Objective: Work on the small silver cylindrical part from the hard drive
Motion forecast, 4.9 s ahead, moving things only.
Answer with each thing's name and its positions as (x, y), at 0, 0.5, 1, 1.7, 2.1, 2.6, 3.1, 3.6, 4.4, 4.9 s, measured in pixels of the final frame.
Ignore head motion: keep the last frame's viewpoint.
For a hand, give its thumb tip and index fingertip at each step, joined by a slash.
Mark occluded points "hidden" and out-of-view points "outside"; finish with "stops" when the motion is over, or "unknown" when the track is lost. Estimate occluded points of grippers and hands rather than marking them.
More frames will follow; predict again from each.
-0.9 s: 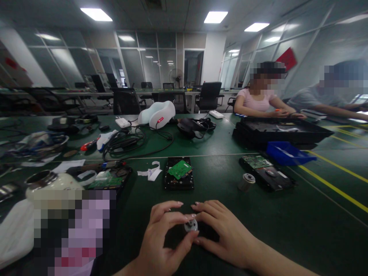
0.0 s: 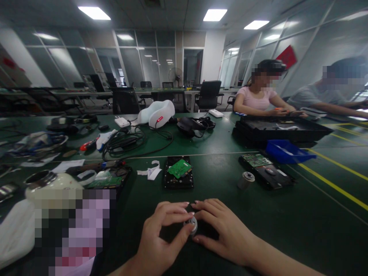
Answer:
left hand: (188, 223)/(192, 216) (186, 224)/(175, 218) (182, 226)/(178, 226) (184, 225)/(180, 225) (183, 225)/(179, 227) (183, 225)/(180, 226) (182, 225)/(179, 229) (182, 225)/(180, 228) (183, 226)/(180, 230) (183, 226)/(180, 232)
right hand: (195, 242)/(191, 223) (195, 242)/(191, 223) (196, 242)/(191, 222) (196, 242)/(191, 222) (196, 242)/(192, 223) (195, 241)/(191, 222) (195, 241)/(191, 222) (195, 242)/(191, 221) (200, 242)/(188, 214) (199, 240)/(187, 214)

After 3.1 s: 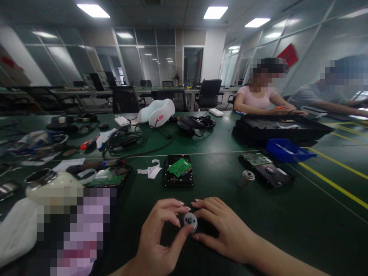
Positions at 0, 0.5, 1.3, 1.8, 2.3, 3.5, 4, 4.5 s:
left hand: (182, 223)/(180, 226) (183, 223)/(180, 226) (183, 224)/(180, 228) (183, 224)/(180, 229) (184, 223)/(181, 231) (184, 223)/(180, 240) (184, 223)/(182, 238) (183, 222)/(179, 241)
right hand: (195, 239)/(191, 221) (195, 240)/(191, 219) (200, 239)/(188, 213) (199, 238)/(187, 212) (216, 243)/(209, 235) (219, 251)/(210, 254) stops

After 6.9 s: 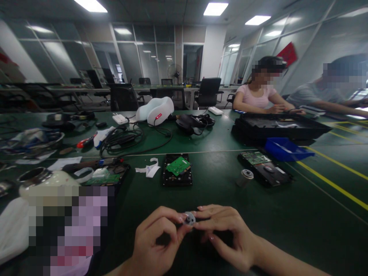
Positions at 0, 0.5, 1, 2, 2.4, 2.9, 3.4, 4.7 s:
left hand: (181, 223)/(176, 243) (183, 224)/(177, 244) (183, 224)/(178, 245) (183, 222)/(179, 244) (183, 223)/(179, 243) (182, 222)/(178, 242) (182, 223)/(177, 243) (176, 211)/(177, 211)
right hand: (212, 236)/(190, 227) (211, 232)/(190, 218) (210, 232)/(190, 218) (214, 234)/(197, 233) (216, 238)/(200, 243) (217, 237)/(202, 245) (215, 233)/(205, 245) (215, 233)/(206, 245)

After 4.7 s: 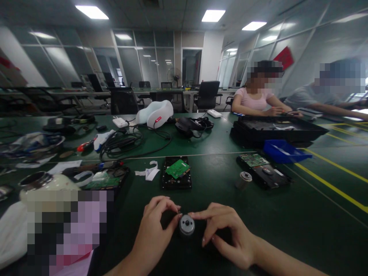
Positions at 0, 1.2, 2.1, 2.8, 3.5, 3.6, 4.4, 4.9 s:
left hand: (175, 214)/(176, 214) (183, 224)/(182, 219) (184, 223)/(177, 228) (184, 224)/(176, 232) (180, 227)/(180, 223) (180, 227)/(180, 223) (181, 226)/(177, 227) (192, 233)/(183, 210)
right hand: (214, 236)/(204, 248) (213, 236)/(203, 248) (213, 236)/(204, 248) (213, 235)/(205, 248) (212, 235)/(204, 248) (213, 236)/(204, 247) (217, 246)/(207, 252) (217, 266)/(208, 255)

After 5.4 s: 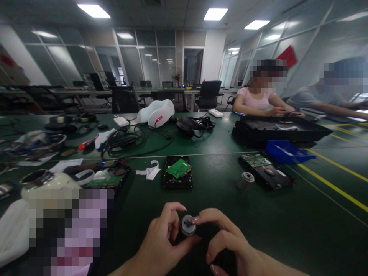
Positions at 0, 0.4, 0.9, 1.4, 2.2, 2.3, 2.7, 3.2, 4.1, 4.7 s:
right hand: (217, 271)/(210, 262) (213, 264)/(196, 247) (214, 263)/(202, 254) (214, 258)/(201, 256) (204, 250)/(184, 234) (204, 250)/(184, 230) (205, 249)/(185, 229) (203, 246)/(187, 225) (199, 217)/(192, 193) (194, 217)/(187, 208)

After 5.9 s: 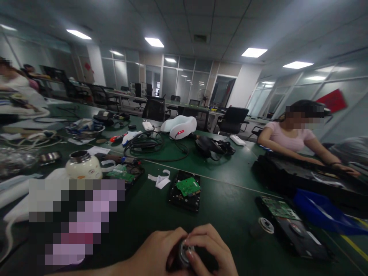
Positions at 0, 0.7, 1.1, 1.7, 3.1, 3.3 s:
left hand: (188, 274)/(184, 260) (188, 271)/(184, 261) (188, 272)/(187, 260) outside/(186, 264) outside/(189, 259) outside/(187, 261)
right hand: (191, 249)/(184, 245) (186, 264)/(186, 247) (190, 257)/(184, 238) (191, 254)/(187, 248) (192, 236)/(188, 228) (196, 228)/(194, 228)

